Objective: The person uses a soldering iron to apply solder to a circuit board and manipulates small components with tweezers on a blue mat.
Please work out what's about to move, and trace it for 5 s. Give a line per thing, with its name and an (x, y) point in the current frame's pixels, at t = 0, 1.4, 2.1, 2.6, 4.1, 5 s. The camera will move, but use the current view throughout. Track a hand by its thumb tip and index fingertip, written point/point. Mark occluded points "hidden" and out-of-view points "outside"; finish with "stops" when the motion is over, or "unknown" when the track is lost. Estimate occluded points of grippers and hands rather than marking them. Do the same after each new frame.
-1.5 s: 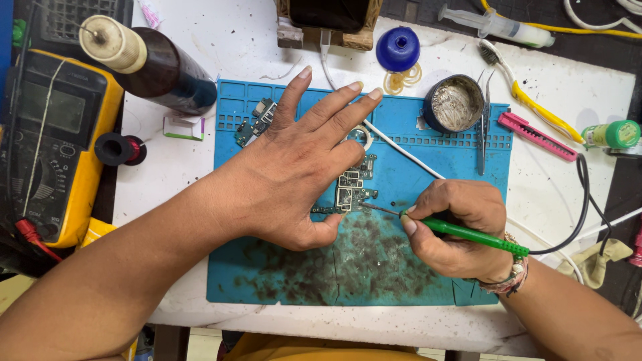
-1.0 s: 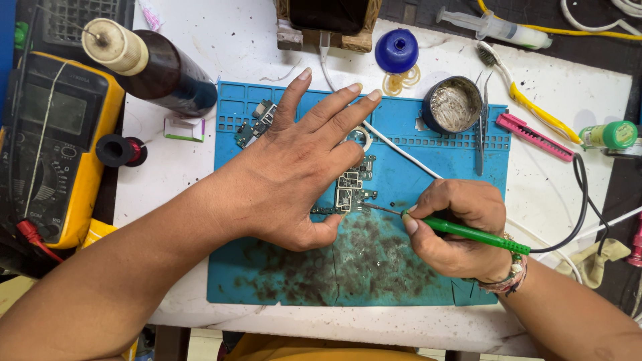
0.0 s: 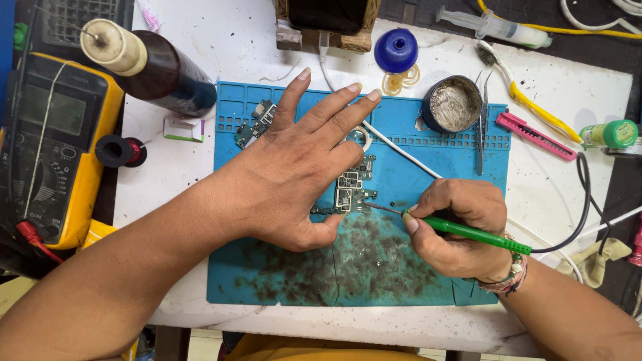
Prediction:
green soldering iron: (456, 229) (456, 228) (453, 229) (456, 226) outside hidden
right hand: (412, 217)/(423, 217) (411, 216)/(421, 216) (408, 216)/(418, 215) (412, 214)/(422, 214) (603, 133)/(605, 142) outside

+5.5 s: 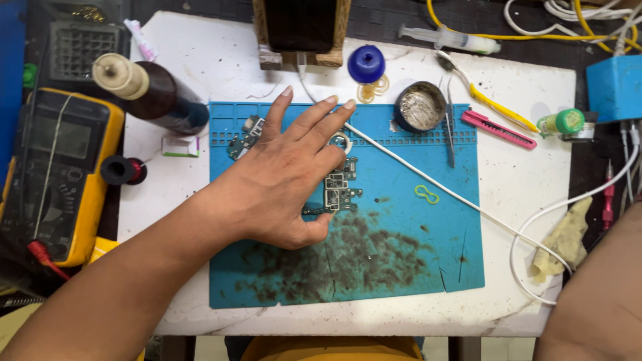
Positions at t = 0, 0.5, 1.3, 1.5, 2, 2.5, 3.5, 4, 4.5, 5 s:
metal tweezers: (449, 123) (449, 123) (447, 143) (459, 157) (422, 190) (516, 73) (453, 130) (440, 167) (432, 168) (429, 168)
plastic flux syringe: (451, 39) (451, 39) (451, 39) (451, 39) (451, 39) (459, 38) (334, 143) (322, 127) stops
left hand: (323, 221)/(332, 161) (323, 221)/(332, 161) (322, 172)/(329, 130) (300, 143)/(304, 103) (298, 130)/(305, 105) (308, 151)/(321, 128) (319, 141)/(334, 120) (305, 128)/(320, 104) stops
right hand: (482, 116)/(505, 120) (457, 151)/(486, 153) (430, 146)/(442, 147) (419, 153)/(426, 147) (401, 175)/(403, 163) (494, 59)/(504, 27) (448, 139)/(448, 94) (416, 162)/(419, 146) (409, 163)/(411, 149) (407, 163)/(406, 150)

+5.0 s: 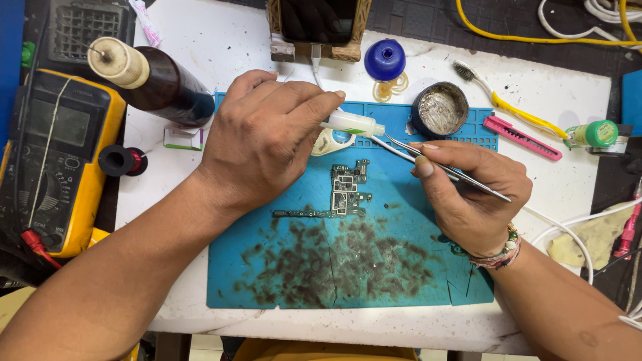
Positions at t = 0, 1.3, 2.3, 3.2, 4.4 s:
metal tweezers: (449, 168) (446, 167) (452, 164) (420, 201) (413, 207)
plastic flux syringe: (335, 119) (335, 119) (327, 113) (297, 97) (297, 97)
left hand: (320, 115)/(339, 97) (320, 118)/(335, 98) (311, 118)/(325, 91) (329, 225)/(332, 172) (329, 225)/(336, 168)
right hand: (426, 161)/(426, 148) (420, 159)/(424, 146) (427, 158)/(429, 144) (393, 209)/(394, 201) (394, 217)/(388, 207)

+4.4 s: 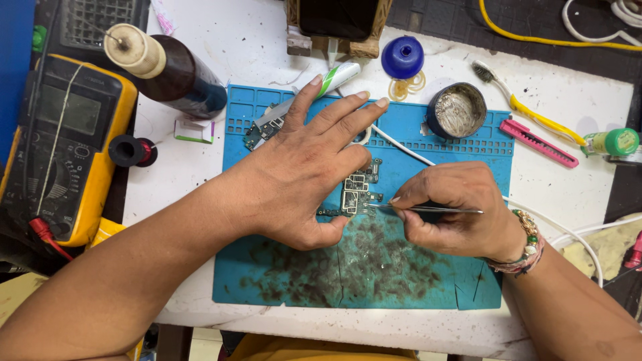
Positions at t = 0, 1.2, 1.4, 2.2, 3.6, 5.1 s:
metal tweezers: (426, 209) (425, 210) (426, 209) (479, 156) (433, 199) (433, 199)
left hand: (339, 223)/(349, 165) (340, 224)/(348, 165) (340, 224)/(350, 165) (334, 226)/(356, 180) (339, 221)/(351, 176) (339, 222)/(352, 175)
right hand: (406, 217)/(401, 207) (405, 218)/(400, 207) (405, 219)/(399, 206) (455, 151)/(460, 138) (402, 201)/(398, 190) (402, 201)/(398, 191)

